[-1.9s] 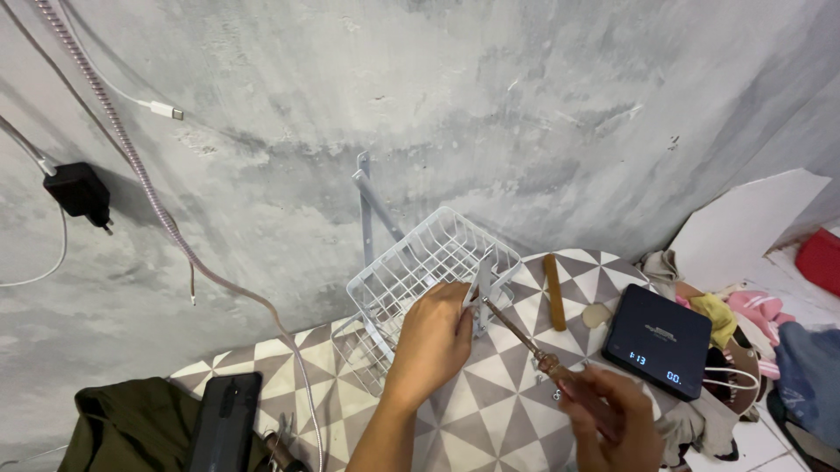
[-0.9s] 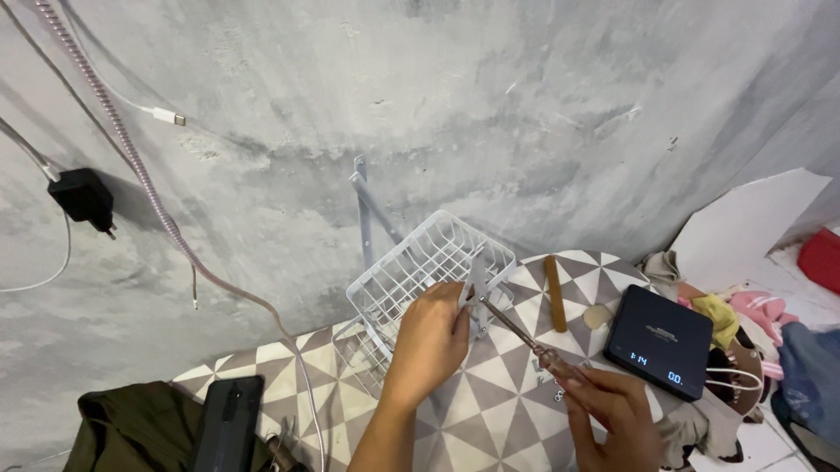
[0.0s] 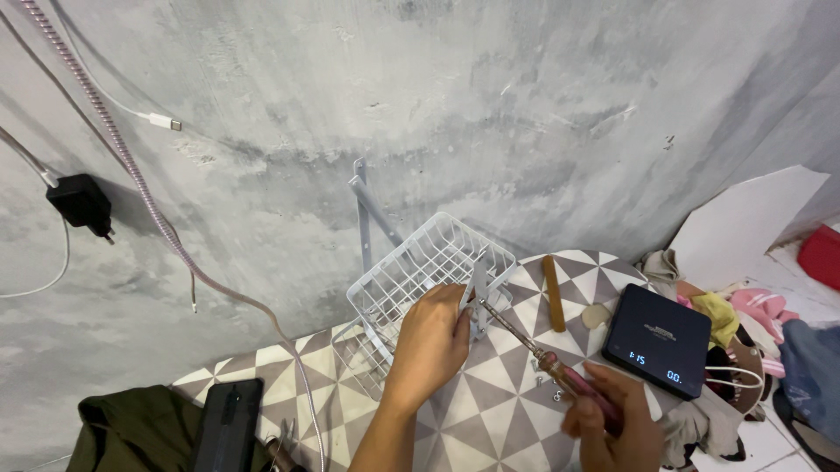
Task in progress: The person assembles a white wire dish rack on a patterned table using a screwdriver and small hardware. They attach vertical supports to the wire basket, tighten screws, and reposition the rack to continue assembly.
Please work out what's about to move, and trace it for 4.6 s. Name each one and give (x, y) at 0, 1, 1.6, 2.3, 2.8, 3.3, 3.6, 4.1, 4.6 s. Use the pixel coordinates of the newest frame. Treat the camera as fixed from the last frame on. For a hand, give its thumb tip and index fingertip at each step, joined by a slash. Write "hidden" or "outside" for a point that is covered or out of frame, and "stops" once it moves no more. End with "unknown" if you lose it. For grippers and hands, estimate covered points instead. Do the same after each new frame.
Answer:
right hand: (584, 393)/(592, 371) (572, 396)/(575, 383) (584, 390)/(591, 375) (574, 394)/(582, 384) (595, 384)/(605, 373) (599, 384)/(601, 375) (576, 393)/(581, 383) (587, 391)/(597, 379) (598, 387)/(600, 375)

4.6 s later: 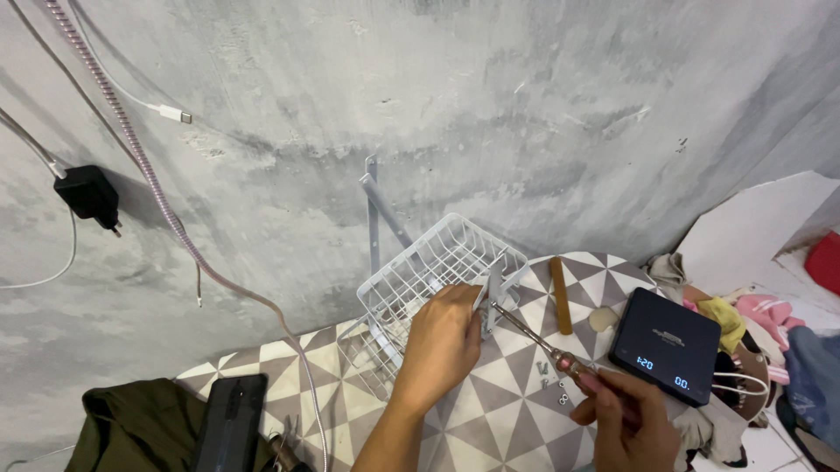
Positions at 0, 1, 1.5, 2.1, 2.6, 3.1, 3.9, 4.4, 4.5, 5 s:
red-handled screwdriver: (564, 362) (562, 362) (559, 362) (556, 390) (496, 421) stops
small metal screw: (496, 305) (496, 305) (496, 305) (496, 305) (496, 305) (495, 306) (489, 312) (487, 311) (490, 309) (530, 280)
right hand: (605, 391)/(607, 379) (585, 396)/(592, 386) (578, 397)/(582, 384) (583, 414)/(585, 404) (517, 439)/(507, 424) (501, 318)/(507, 307) (490, 316)/(498, 308) (489, 312)/(499, 303) (492, 313)/(502, 302) (532, 288)/(534, 276)

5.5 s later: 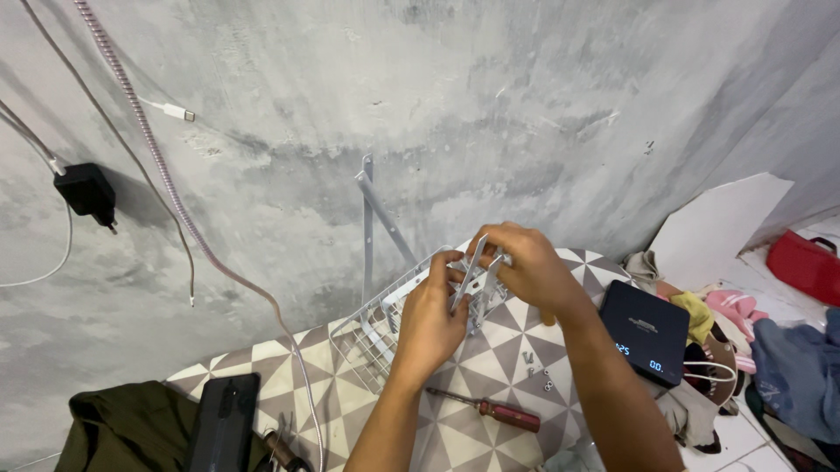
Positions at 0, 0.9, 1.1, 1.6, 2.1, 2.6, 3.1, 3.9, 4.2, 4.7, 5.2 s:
small white wire basket: (446, 283) (446, 280) (446, 280) (457, 283) (459, 291) (466, 290) (465, 289) (550, 269) (592, 275) (598, 271) (551, 226)
wire rack base with metal supports: (383, 332) (383, 331) (383, 332) (385, 335) (386, 340) (388, 338) (388, 333) (396, 321) (423, 327) stops
wooden handle bar: (546, 316) (546, 316) (546, 316) (546, 316) (546, 316) (546, 316) (546, 316) (546, 316) (546, 316) (546, 316) (550, 282)
left hand: (466, 299)/(459, 257) (463, 295)/(429, 236) (468, 296)/(428, 237) (466, 297)/(432, 241) (467, 301)/(448, 248) (468, 298)/(453, 248) (468, 297)/(458, 250) (480, 316)/(450, 258) (521, 428)/(487, 365) (593, 332)/(571, 300) (554, 282)/(530, 261)
right hand: (480, 260)/(474, 250) (466, 283)/(462, 271) (474, 281)/(468, 272) (506, 244)/(509, 236) (558, 369)/(563, 365) (549, 379)/(550, 367) (506, 287)/(511, 241) (613, 272)/(621, 267) (626, 327)/(649, 326) (595, 345)/(608, 350) (547, 330)/(546, 315)

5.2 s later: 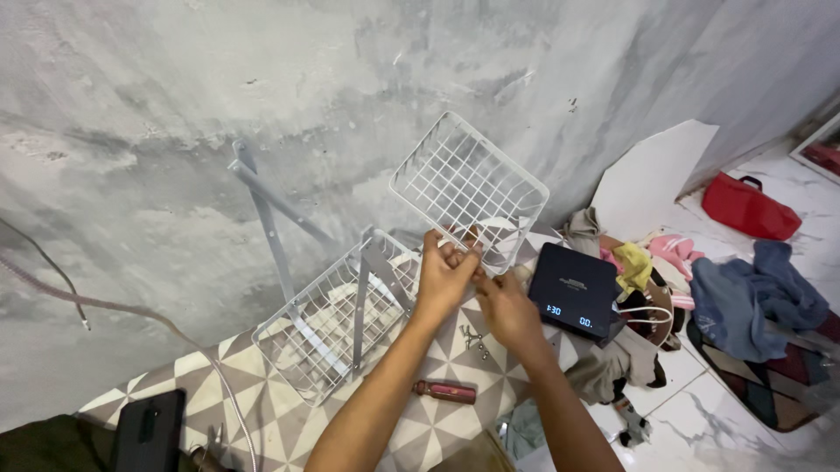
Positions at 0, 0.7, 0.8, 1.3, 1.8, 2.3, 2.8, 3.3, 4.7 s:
red-handled screwdriver: (423, 387) (423, 387) (423, 387) (423, 387) (423, 387) (423, 387) (418, 388) (433, 399) (415, 402)
small white wire basket: (469, 191) (483, 225) (482, 231) (477, 243) (477, 253) (469, 254) stops
wooden handle bar: (474, 249) (569, 297) (576, 297) (591, 290) (486, 259) (465, 269) stops
left hand: (477, 249)/(455, 230) (478, 263)/(458, 252) (480, 264)/(463, 257) (476, 266)/(468, 275) (477, 283)/(473, 296) (488, 363)/(466, 314) (349, 371)/(334, 336) (354, 374)/(348, 362) (351, 374)/(354, 365)
right hand: (480, 297)/(479, 282) (569, 354)/(567, 338) (577, 357)/(574, 341) (589, 350)/(587, 334) (504, 293)/(499, 281) (493, 299)/(488, 283) (441, 411)/(434, 384) (460, 409)/(451, 394) (443, 417)/(438, 408)

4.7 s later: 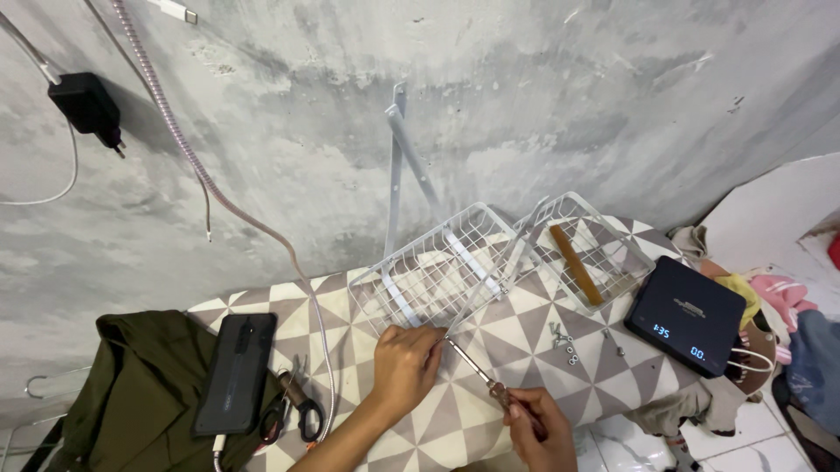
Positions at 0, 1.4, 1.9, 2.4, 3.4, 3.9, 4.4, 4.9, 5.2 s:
red-handled screwdriver: (497, 389) (505, 388) (503, 387) (508, 387) (516, 377) stops
right hand: (512, 409)/(507, 398) (531, 404)/(525, 396) (537, 401)/(524, 392) (537, 403)/(528, 387) (531, 395)/(529, 387) (545, 389)/(536, 384) (545, 391)/(538, 378) (536, 397)/(533, 383) (541, 393)/(530, 386)

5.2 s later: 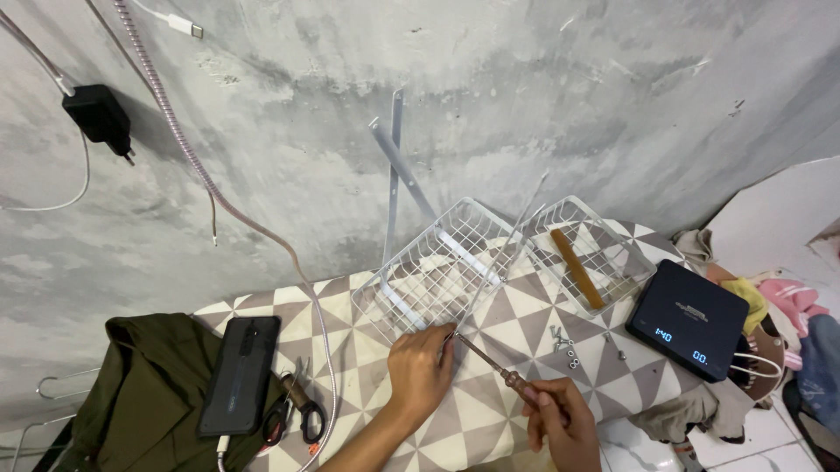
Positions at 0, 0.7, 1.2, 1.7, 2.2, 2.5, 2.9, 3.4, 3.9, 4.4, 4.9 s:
right hand: (544, 396)/(532, 390) (537, 397)/(522, 389) (546, 392)/(528, 384) (549, 391)/(534, 374) (542, 396)/(534, 379) (536, 400)/(532, 386) (550, 390)/(533, 383) (543, 397)/(537, 378) (533, 404)/(530, 389) (548, 394)/(533, 385) (562, 387)/(537, 374)

